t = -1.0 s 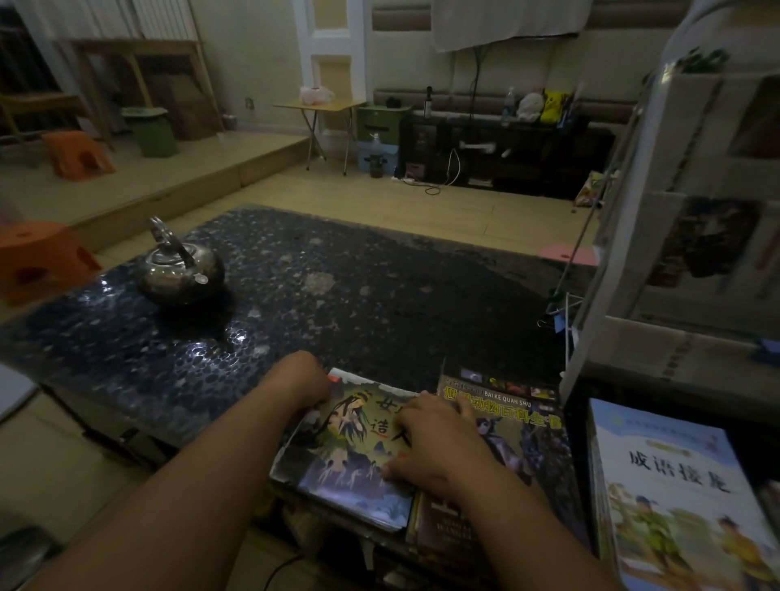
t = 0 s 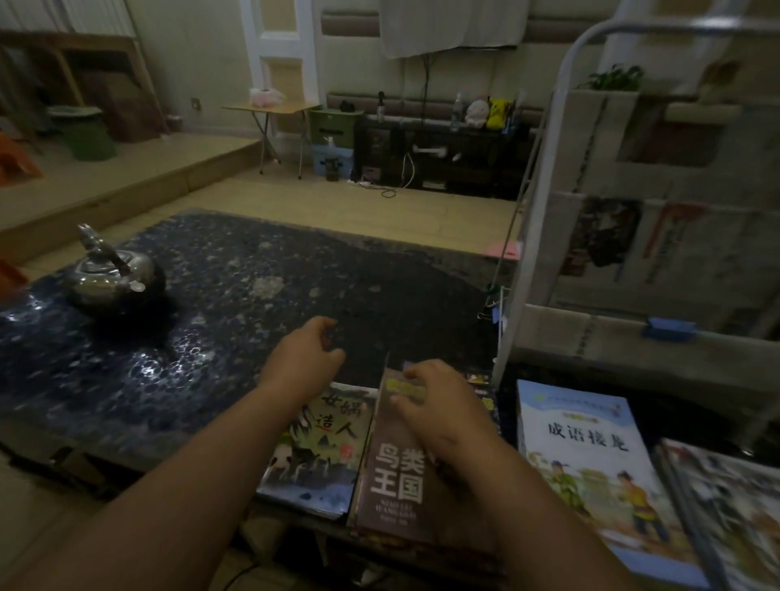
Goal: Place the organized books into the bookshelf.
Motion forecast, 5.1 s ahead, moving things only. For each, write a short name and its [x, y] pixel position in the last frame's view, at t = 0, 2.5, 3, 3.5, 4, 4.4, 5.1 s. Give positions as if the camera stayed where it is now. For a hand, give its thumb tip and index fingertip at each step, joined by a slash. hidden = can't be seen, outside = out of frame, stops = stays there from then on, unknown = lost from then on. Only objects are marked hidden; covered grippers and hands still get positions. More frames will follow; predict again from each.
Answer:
stack of 愚公移山 picture books: [731, 512] [760, 540] outside [778, 464] outside [688, 305] [637, 224]
left hand: [342, 345]/[333, 318] [695, 459]/[667, 446] [777, 437]/outside [717, 436]/[711, 394] [730, 374]/[739, 352] [641, 260]/[654, 213] [598, 191]/[586, 157]
right hand: [392, 391]/[400, 365] outside outside outside outside [757, 307]/[754, 288] [703, 211]/[702, 193]

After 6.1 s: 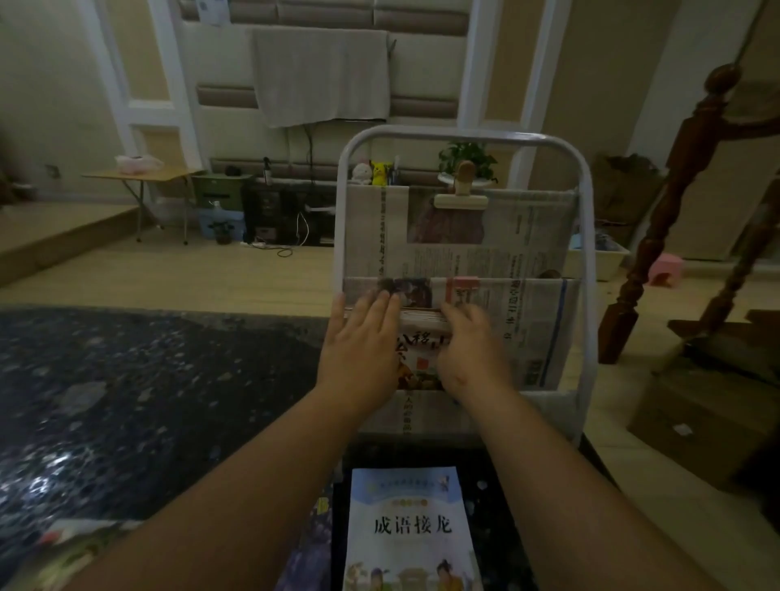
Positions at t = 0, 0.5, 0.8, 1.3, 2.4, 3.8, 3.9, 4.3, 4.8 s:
stack of 愚公移山 picture books: [417, 356] [417, 360] [428, 365] [387, 359] stops
stack of blue 成语接龙 books: [409, 543] [409, 543] [409, 543] [409, 543] [418, 579] [504, 460] [520, 423] [571, 295] [543, 307]
left hand: [399, 345]/[395, 284] [407, 350]/[396, 291] [403, 394]/[408, 326] [386, 513]/[365, 445] [410, 492]/[390, 486] [470, 390]/[456, 357] [486, 356]/[468, 323] [537, 238]/[512, 207] [516, 261]/[494, 231]
right hand: [441, 345]/[444, 296] [441, 356]/[446, 298] [460, 353]/[454, 313] [463, 499]/[470, 455] [430, 506]/[440, 540] [533, 429]/[550, 396] [550, 393]/[565, 356] [600, 272]/[619, 232] [568, 291]/[581, 254]

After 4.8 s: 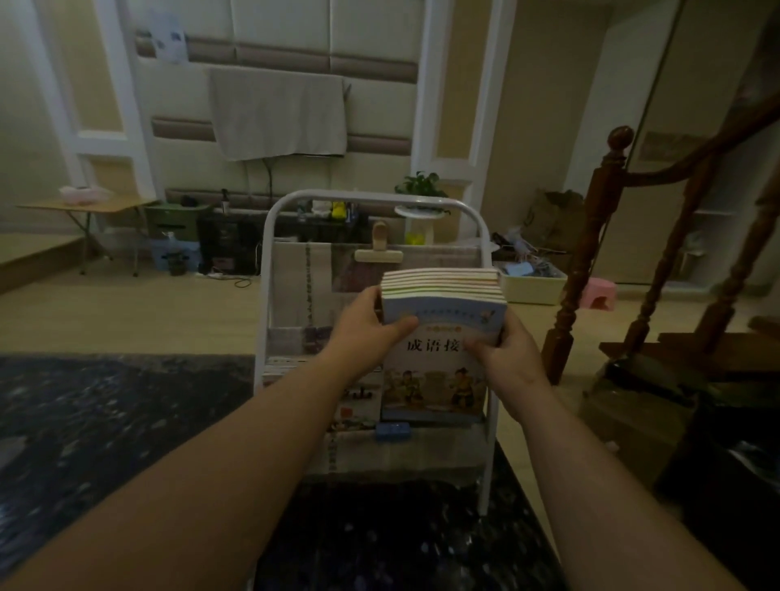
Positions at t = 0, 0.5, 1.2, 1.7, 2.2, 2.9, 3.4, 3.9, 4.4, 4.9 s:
stack of blue 成语接龙 books: [439, 353] [432, 363] [427, 380] [453, 371] stops
stack of dark bird encyclopedia books: outside outside outside outside outside outside outside [226, 579] [247, 551] [260, 514]
left hand: [415, 314]/[399, 286] [409, 343]/[387, 313] [412, 370]/[385, 322] [315, 441]/[295, 381] [150, 558]/[146, 497] outside/[106, 564] [121, 587]/[101, 567] [131, 541]/[117, 562] [143, 579]/[157, 526] [161, 559]/[150, 508]
right hand: [463, 337]/[473, 304] [469, 364]/[465, 311] [453, 377]/[471, 317] [361, 444]/[362, 390] outside/[252, 525] outside outside outside/[195, 564] [220, 578]/[234, 532] [237, 561]/[250, 515]

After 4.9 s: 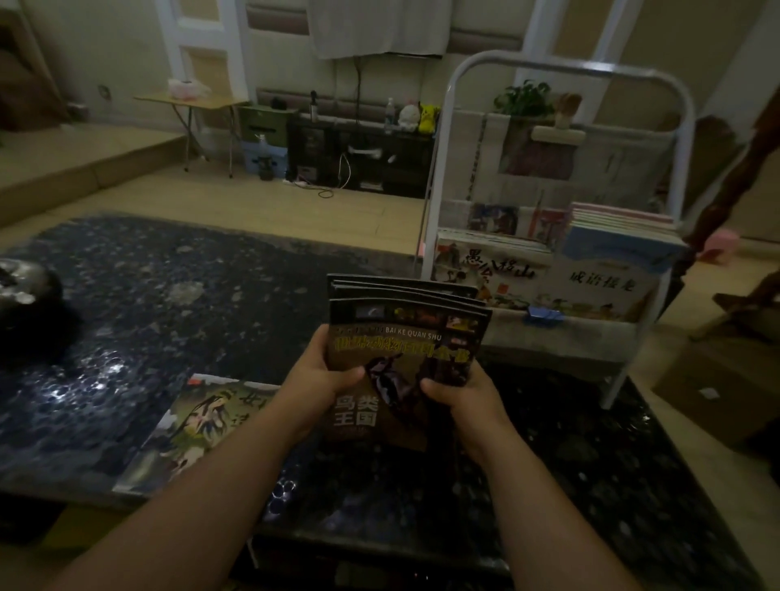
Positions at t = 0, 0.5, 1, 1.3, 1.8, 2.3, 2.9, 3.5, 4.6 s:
stack of dark bird encyclopedia books: [396, 372] [418, 350] [515, 223] [568, 109] [549, 80] [501, 172] [521, 164] [515, 169] [504, 163]
left hand: [362, 370]/[357, 329] [378, 330]/[371, 305] [475, 179]/[467, 156] [531, 54]/[526, 23] [521, 34]/outside [474, 150]/[450, 129] [524, 118]/[510, 48] [514, 125]/[509, 77] [446, 218]/[423, 147]
right hand: [420, 385]/[428, 354] [470, 356]/[473, 334] [585, 217]/[588, 198] [656, 93]/[658, 72] [618, 73]/[622, 56] [542, 175]/[555, 146] [540, 143]/[581, 98] [543, 155]/[563, 96] [487, 224]/[503, 162]

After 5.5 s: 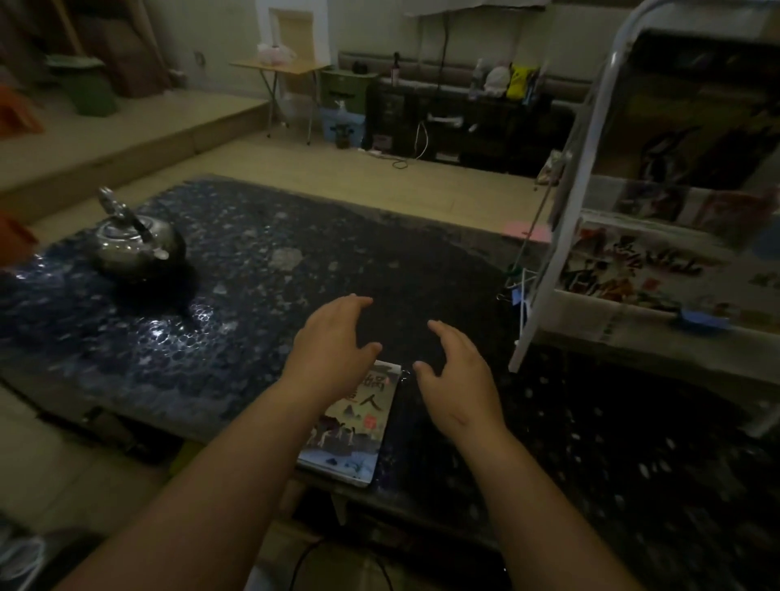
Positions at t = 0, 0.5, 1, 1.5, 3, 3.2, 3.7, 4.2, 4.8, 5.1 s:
stack of green 女娲造人 picture books: [351, 426] [337, 414] [336, 408] [353, 389] [649, 276] outside outside outside outside outside
left hand: [381, 342]/[369, 293] [320, 366]/[314, 337] [314, 363]/[299, 369] [337, 351]/[334, 333] [544, 239]/[542, 225] [657, 162]/[660, 145] outside outside outside outside
right hand: [417, 356]/[431, 314] [382, 397]/[393, 374] [373, 412]/[384, 382] [389, 394]/[413, 361] [674, 288]/[675, 272] outside outside outside outside outside

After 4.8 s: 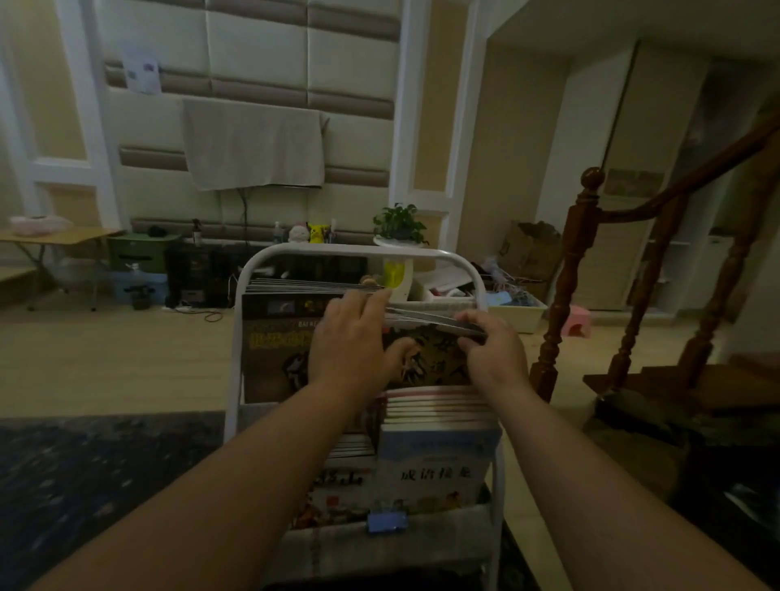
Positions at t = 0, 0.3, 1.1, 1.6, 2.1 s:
left hand: [408, 333]/[385, 284] [397, 342]/[400, 324] [408, 361]/[402, 316] [411, 372]/[404, 328] [412, 374]/[400, 320]
right hand: [465, 336]/[453, 315] [453, 345]/[438, 329] [431, 354]/[435, 321] [438, 368]/[434, 336] [430, 363]/[437, 319]

